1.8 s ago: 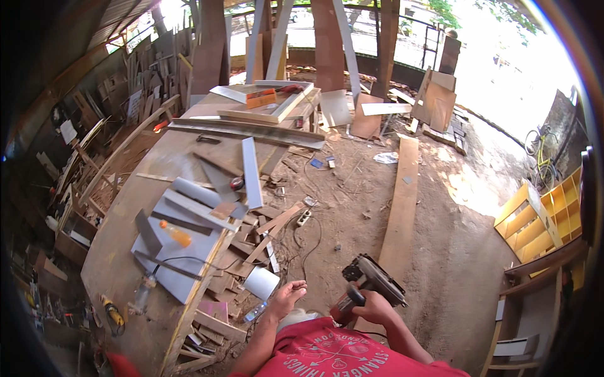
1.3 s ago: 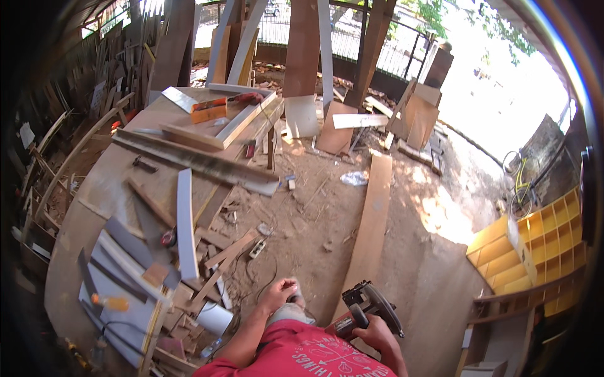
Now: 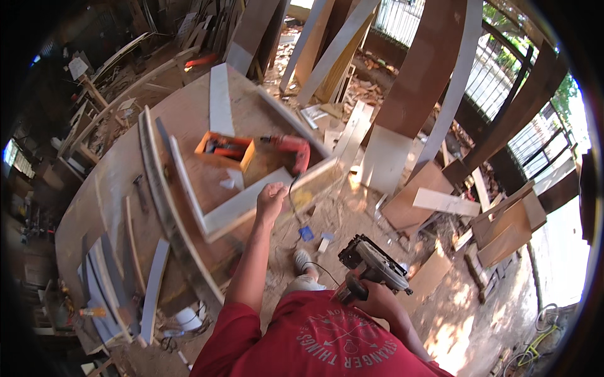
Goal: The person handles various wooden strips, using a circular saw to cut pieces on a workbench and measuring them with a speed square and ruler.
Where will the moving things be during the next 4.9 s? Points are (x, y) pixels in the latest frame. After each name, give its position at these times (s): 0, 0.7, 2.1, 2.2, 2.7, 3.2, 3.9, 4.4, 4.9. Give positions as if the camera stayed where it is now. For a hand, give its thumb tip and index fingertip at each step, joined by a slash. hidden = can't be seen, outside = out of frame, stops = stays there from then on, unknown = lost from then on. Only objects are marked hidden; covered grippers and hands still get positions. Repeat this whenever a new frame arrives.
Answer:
red and grey circular saw: (372, 269) (387, 178) (283, 121) (283, 122) (280, 128) (267, 118) stops
red electric drill: (293, 148) (295, 149) (167, 247) stops
left hand: (284, 190)/(281, 189) (299, 136)/(280, 145) (173, 241)/(162, 249) (172, 240)/(162, 250) (176, 200)/(166, 200) (283, 131)/(279, 114) (275, 138)/(277, 121) (272, 139)/(273, 121) (269, 138)/(272, 124)
right hand: (352, 305)/(358, 286) (385, 197)/(381, 189) (289, 162)/(274, 145) (291, 162)/(277, 145) (282, 177)/(276, 154) (297, 147)/(299, 145) (287, 150)/(294, 159) (287, 145)/(304, 122) (280, 155)/(306, 123)

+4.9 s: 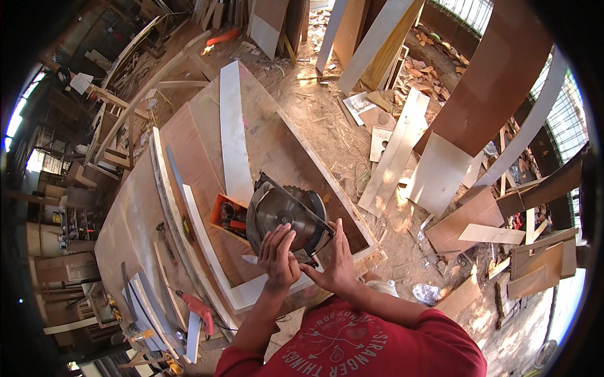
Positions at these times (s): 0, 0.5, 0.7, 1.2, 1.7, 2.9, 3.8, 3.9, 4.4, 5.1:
red and grey circular saw: (286, 217) (286, 219) (283, 221) (275, 228) (261, 240) (302, 223) outside outside outside (152, 322)
left hand: (287, 251)/(291, 231) (288, 251)/(291, 231) (288, 250)/(291, 231) (291, 250)/(293, 230) (298, 249)/(294, 229) (279, 360)/(276, 355) (249, 366)/(246, 362) (246, 366)/(243, 362) (204, 357)/(203, 354) (181, 347)/(175, 346)
right hand: (302, 266)/(340, 221) (304, 267)/(338, 227) (318, 261)/(336, 246) (312, 266)/(322, 261) (335, 245)/(320, 257) (303, 218)/(299, 197) outside outside outside (174, 323)/(170, 313)

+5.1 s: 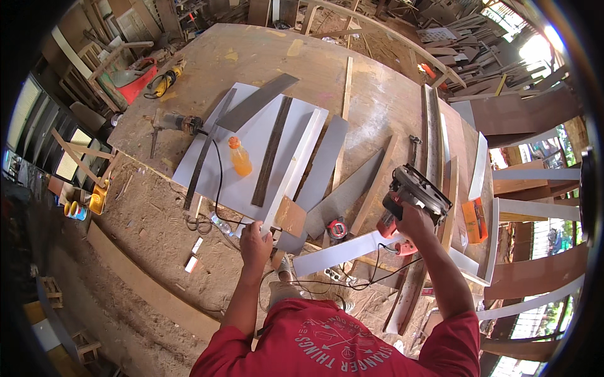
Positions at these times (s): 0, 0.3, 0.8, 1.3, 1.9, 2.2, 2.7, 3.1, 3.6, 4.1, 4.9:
red and grey circular saw: (412, 198) (408, 192) (388, 187) stops
wooden batten with white laminate faces: (293, 168) (292, 170) (285, 173) (284, 169) (284, 164) (299, 168) (319, 177) (283, 152) (233, 165) (253, 163) (252, 194)
small square plywood offcut: (290, 217) (290, 217) (290, 217) (290, 217) (309, 220) (312, 199) (312, 205) stops
thin grey laminate edging strip: (271, 152) (271, 152) (271, 152) (271, 152) (271, 152) (271, 152) (271, 152) (271, 152) (271, 152) (275, 144) (445, 97)
left hand: (270, 233)/(260, 223) (267, 234)/(260, 227) (256, 232)/(260, 229) (251, 226)/(259, 226) (255, 223)/(258, 221) (285, 235)/(283, 227) (266, 211)/(258, 206) (277, 177)/(279, 164) (239, 208)/(244, 197) (264, 195)/(255, 196) (256, 227)/(248, 222)
right hand: (398, 221)/(404, 208) (392, 214)/(395, 208) (368, 208)/(369, 209) (302, 220)/(308, 181) (308, 238)/(318, 202) (298, 208)/(304, 200) (310, 219)/(310, 213) (274, 234)/(280, 216) (261, 206)/(263, 197) (270, 207)/(272, 201) (514, 66)/(507, 65)

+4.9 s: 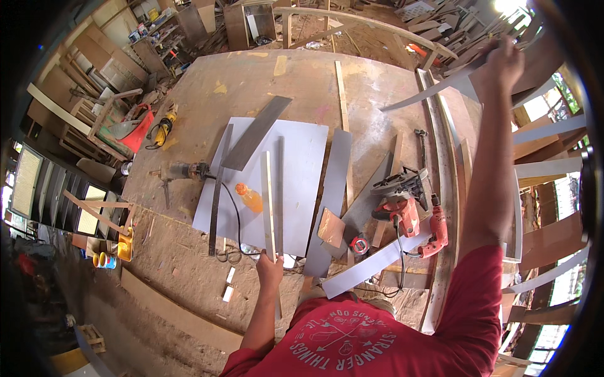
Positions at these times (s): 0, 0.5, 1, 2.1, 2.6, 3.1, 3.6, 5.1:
wooden batten with white laminate faces: (271, 226) (277, 198) (377, 188) (472, 356) (469, 354) (470, 352) (470, 352) (461, 368)
thin grey laminate edging strip: (440, 87) (482, 165) (437, 186) (470, 339) (468, 340) (468, 340) (468, 340) (447, 354)
left hand: (281, 256)/(273, 253) (282, 243)/(271, 242) (355, 252)/(362, 239) (462, 351)/(466, 333) (458, 350)/(455, 343) (461, 350)/(466, 336) (460, 350)/(462, 336) outside/(476, 363)
right hand: (503, 38)/(496, 38) (551, 85)/(538, 66) (475, 146)/(467, 129) (488, 367)/(497, 351) (480, 367)/(492, 350) (478, 366)/(492, 348) (479, 365)/(494, 348) (447, 369)/(463, 363)

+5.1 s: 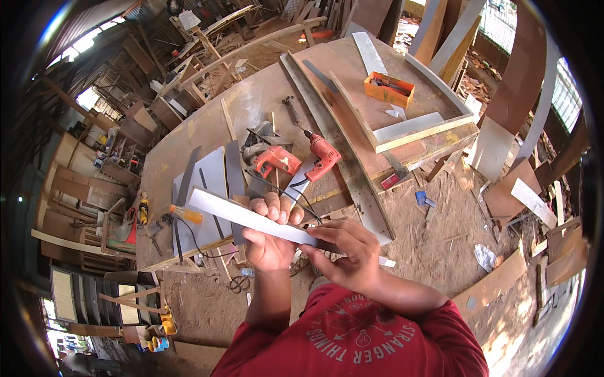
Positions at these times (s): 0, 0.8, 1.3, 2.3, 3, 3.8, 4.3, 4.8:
wooden batten with white laminate faces: (264, 227) (255, 219) (258, 200) (253, 219) (248, 213) (251, 237) (245, 247) (246, 216)
thin grey laminate edging strip: (262, 223) (255, 216) (258, 197) (251, 216) (244, 208) (233, 227) (227, 235) (241, 212)
left hand: (245, 237)/(261, 208) (196, 217)/(209, 182) (295, 237)/(292, 208) (237, 229)/(229, 192) (279, 234)/(270, 208) (243, 245)/(234, 213) (234, 257)/(226, 208) (287, 248)/(280, 227)
right hand: (308, 251)/(315, 232) (327, 261)/(326, 238) (324, 251)/(330, 233) (342, 260)/(346, 242) (332, 264)/(333, 240) (344, 283)/(346, 259) (375, 267)/(367, 251) (332, 279)/(332, 264)

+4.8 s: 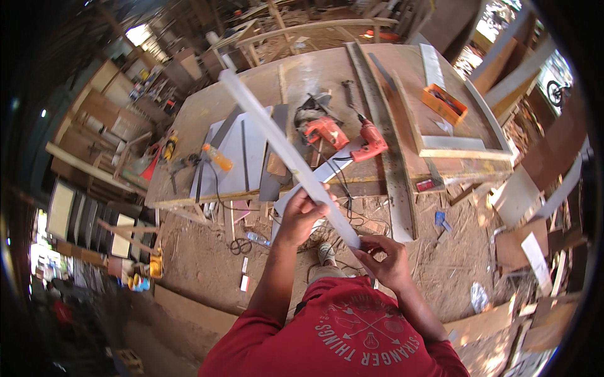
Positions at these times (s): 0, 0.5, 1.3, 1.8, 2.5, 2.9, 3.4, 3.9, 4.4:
wooden batten with white laminate faces: (294, 166) (295, 188) (275, 147) (274, 131) (266, 168) (248, 192) (232, 198) (178, 210) (156, 205)
thin grey laminate edging strip: (291, 160) (290, 181) (272, 143) (272, 127) (262, 163) (241, 185) (226, 192) (174, 204) (153, 201)
left hand: (325, 209)/(323, 186) (317, 211)/(314, 200) (285, 170)/(288, 157) (282, 147)/(283, 136) (293, 194)/(281, 179) (273, 213)/(262, 199) (255, 219)/(247, 206) (190, 224)/(188, 217) (166, 216)/(165, 206)
right hand: (357, 254)/(362, 239) (349, 251)/(350, 243) (315, 203)/(311, 206) (307, 178)/(307, 181) (323, 226)/(325, 224) (313, 248)/(314, 238) (292, 251)/(295, 242) (217, 250)/(222, 244) (193, 241)/(196, 234)

